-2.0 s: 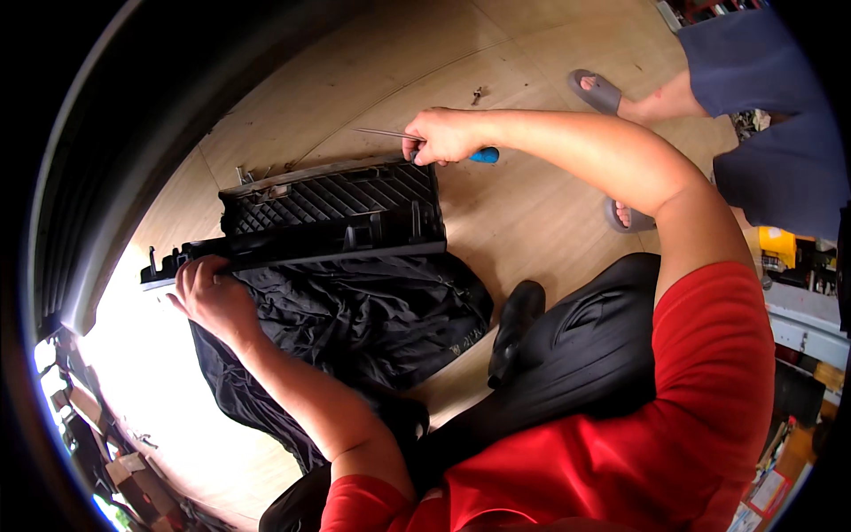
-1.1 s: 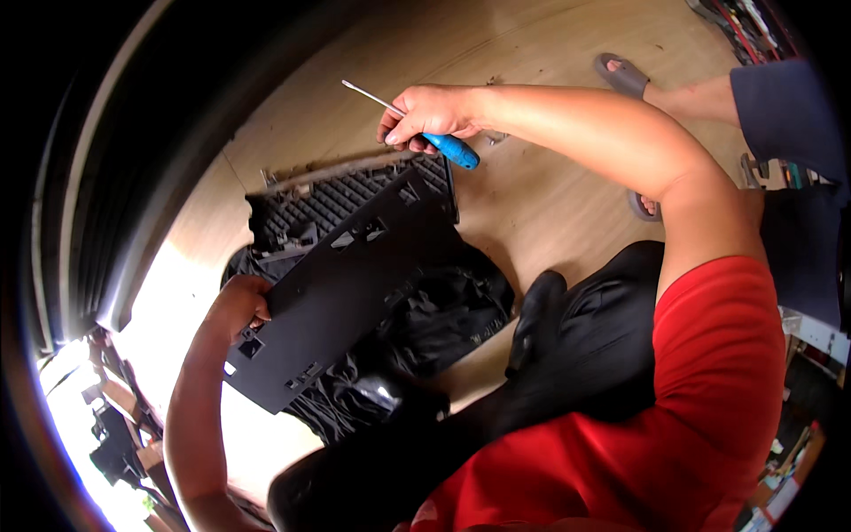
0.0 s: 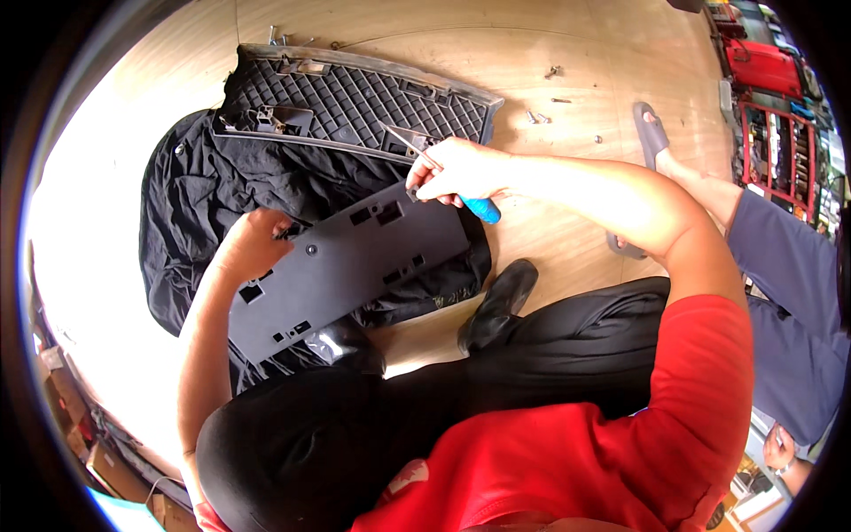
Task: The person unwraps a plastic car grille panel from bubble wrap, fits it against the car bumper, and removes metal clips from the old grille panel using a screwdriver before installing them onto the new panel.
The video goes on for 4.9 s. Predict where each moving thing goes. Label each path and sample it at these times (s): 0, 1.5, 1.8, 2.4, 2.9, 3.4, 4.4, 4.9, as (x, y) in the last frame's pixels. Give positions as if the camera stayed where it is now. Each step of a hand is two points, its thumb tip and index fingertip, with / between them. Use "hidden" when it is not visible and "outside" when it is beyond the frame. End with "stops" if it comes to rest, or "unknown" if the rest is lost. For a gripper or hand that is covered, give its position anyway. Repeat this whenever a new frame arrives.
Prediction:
blue-handled screwdriver: (455, 188) (414, 196) (410, 204) (416, 209) (420, 215) (418, 218) (412, 223) (414, 225)
small metal clip: (414, 193) (376, 190) hidden hidden hidden hidden hidden hidden
left hand: (286, 246)/(284, 226) (358, 218)/(355, 211) (358, 219)/(355, 210) (361, 224)/(356, 217) (363, 229)/(359, 223) (362, 231)/(361, 223) (353, 248)/(355, 229) (361, 248)/(356, 231)
right hand: (421, 197)/(417, 191) (383, 201)/(372, 187) (387, 208)/(369, 197) (393, 214)/(372, 201) (398, 221)/(374, 206) (396, 224)/(371, 213) (389, 231)/(362, 225) (392, 232)/(365, 226)

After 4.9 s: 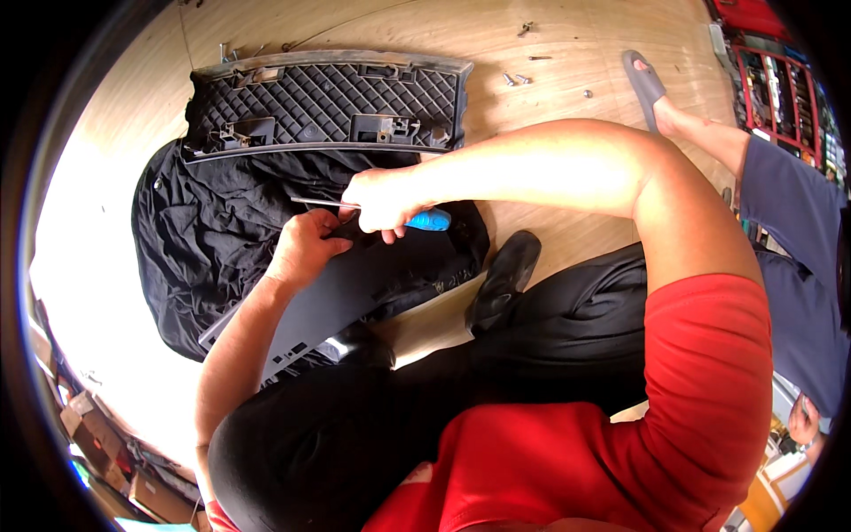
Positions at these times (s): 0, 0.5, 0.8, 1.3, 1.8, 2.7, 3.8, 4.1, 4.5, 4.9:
smooth black plastic panel with slots: (335, 282) (339, 284) (340, 284) (339, 283) (339, 284) (334, 284) (311, 308) (215, 271) (260, 246) (256, 243)
blue-handled screwdriver: (396, 214) (399, 221) (397, 221) (395, 220) (396, 221) (382, 218) (404, 142) (408, 193) (402, 215) (395, 221)
left hand: (347, 245)/(341, 229) (348, 255)/(343, 219) (346, 256)/(341, 220) (341, 253)/(338, 241) (346, 249)/(339, 238) (345, 252)/(339, 227) (287, 279)/(299, 255) (166, 269)/(167, 254) (214, 217)/(220, 208) (217, 219)/(224, 209)
right hand: (373, 225)/(346, 223) (377, 222)/(366, 227) (373, 223)/(360, 226) (365, 229)/(355, 221) (368, 229)/(357, 220) (361, 226)/(352, 220) (355, 121)/(365, 134) (373, 206)/(378, 206) (382, 233)/(390, 229) (382, 233)/(381, 232)

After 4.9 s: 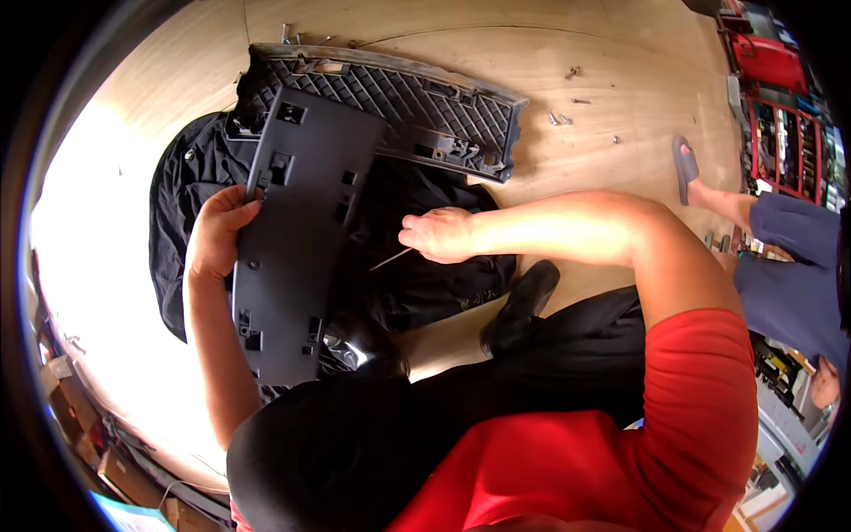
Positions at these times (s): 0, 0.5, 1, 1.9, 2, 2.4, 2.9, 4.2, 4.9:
smooth black plastic panel with slots: (295, 237) (308, 251) (314, 264) (324, 271) (325, 271) (320, 264) (323, 246) (312, 232) (306, 246)
blue-handled screwdriver: (433, 237) (344, 217) (347, 228) (348, 223) (349, 223) (345, 218) (349, 215) (360, 281) (368, 256)
small metal clip: hidden (301, 209) (306, 221) (307, 226) (308, 225) hidden hidden hidden hidden
left hand: (257, 204)/(266, 195) (278, 218)/(288, 206) (291, 245)/(296, 211) (307, 251)/(302, 223) (307, 249)/(302, 224) (298, 240)/(296, 236) (289, 226)/(283, 220) (272, 208)/(272, 226) (277, 218)/(275, 216)
right hand: (420, 246)/(417, 246) (307, 215)/(302, 206) (307, 229)/(305, 216) (311, 234)/(315, 229) (311, 232)/(316, 229) (314, 222)/(322, 223) (316, 220)/(328, 214) (326, 267)/(341, 273) (327, 244)/(306, 231)

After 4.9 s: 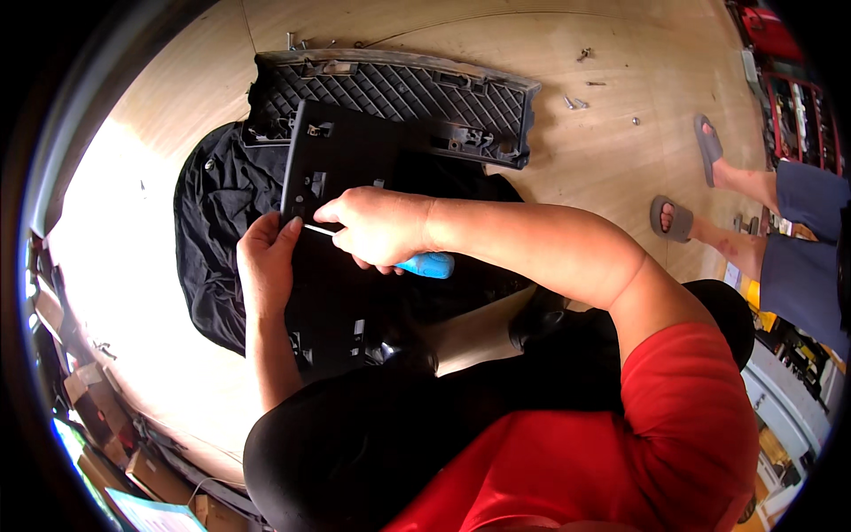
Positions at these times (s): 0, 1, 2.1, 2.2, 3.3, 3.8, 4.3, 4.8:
smooth black plastic panel with slots: (326, 245) (338, 244) (345, 238) (342, 242) (270, 265) (290, 249) (324, 243) (328, 261)
blue-handled screwdriver: (386, 251) (389, 251) (425, 147) (418, 141) (397, 152) (419, 110) (360, 194) (360, 210)
small metal clip: hidden hidden hidden hidden hidden hidden (314, 193) (321, 220)
left hand: (296, 219)/(294, 217) (314, 219)/(298, 230) (317, 216)/(315, 192) (304, 225)/(306, 201) (230, 262)/(228, 240) (250, 244)/(251, 218) (297, 237)/(289, 209) (312, 241)/(316, 231)
right hand: (344, 242)/(324, 230) (342, 232)/(327, 225) (380, 147)/(376, 152) (374, 131)/(370, 139) (370, 157)/(379, 154) (400, 116)/(401, 112) (329, 194)/(311, 182) (331, 222)/(313, 212)

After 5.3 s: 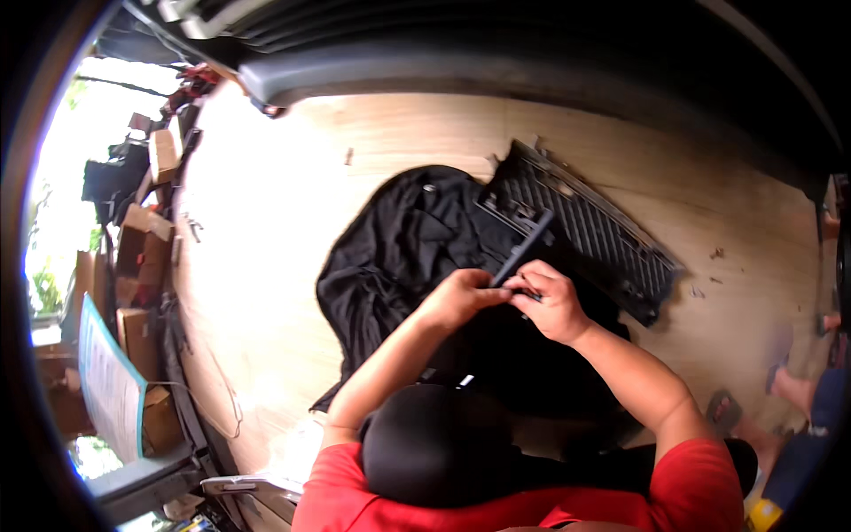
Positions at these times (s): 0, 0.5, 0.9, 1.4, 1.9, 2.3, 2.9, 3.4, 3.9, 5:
smooth black plastic panel with slots: (505, 319) (503, 313) (504, 312) (492, 315) (497, 313) (498, 308) (498, 307) (502, 305) (500, 307) (505, 300)
blue-handled screwdriver: (537, 298) (545, 280) (538, 282) (533, 288) (528, 294) (526, 294) (524, 301) (535, 285) (524, 288) (538, 357)
left hand: (507, 294)/(500, 293) (513, 286)/(506, 282) (514, 285)/(504, 281) (491, 299)/(496, 287) (485, 303)/(494, 291) (489, 296)/(486, 288) (488, 291)/(481, 285) (491, 285)/(477, 288) (488, 283)/(482, 286) (483, 285)/(480, 290)
right hand: (515, 298)/(513, 284) (519, 290)/(512, 281) (518, 289)/(516, 282) (507, 296)/(511, 280) (500, 293)/(501, 286) (500, 289)/(503, 282) (501, 291)/(507, 283) (512, 279)/(529, 256) (498, 290)/(514, 277) (521, 350)/(518, 333)

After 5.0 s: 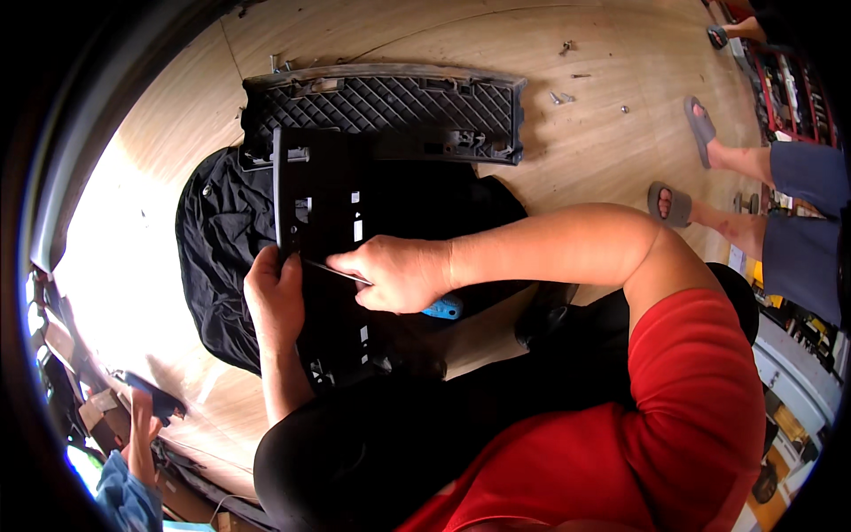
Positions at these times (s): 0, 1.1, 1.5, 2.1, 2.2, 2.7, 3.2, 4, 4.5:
smooth black plastic panel with slots: (326, 249) (324, 258) (330, 257) (330, 249) (329, 250) (334, 231) (330, 257) (332, 259) (329, 242)
blue-handled screwdriver: (392, 290) (421, 233) (414, 247) (372, 318) (365, 322) (360, 316) (385, 307) (405, 269) (369, 305)
right hand: (365, 297)/(353, 280) (389, 250)/(358, 246) (375, 257)/(346, 254) (345, 297)/(329, 270) (337, 293)/(323, 271) (320, 243)/(321, 263) (394, 295)/(386, 289) (359, 261)/(337, 261) (332, 280)/(316, 243)

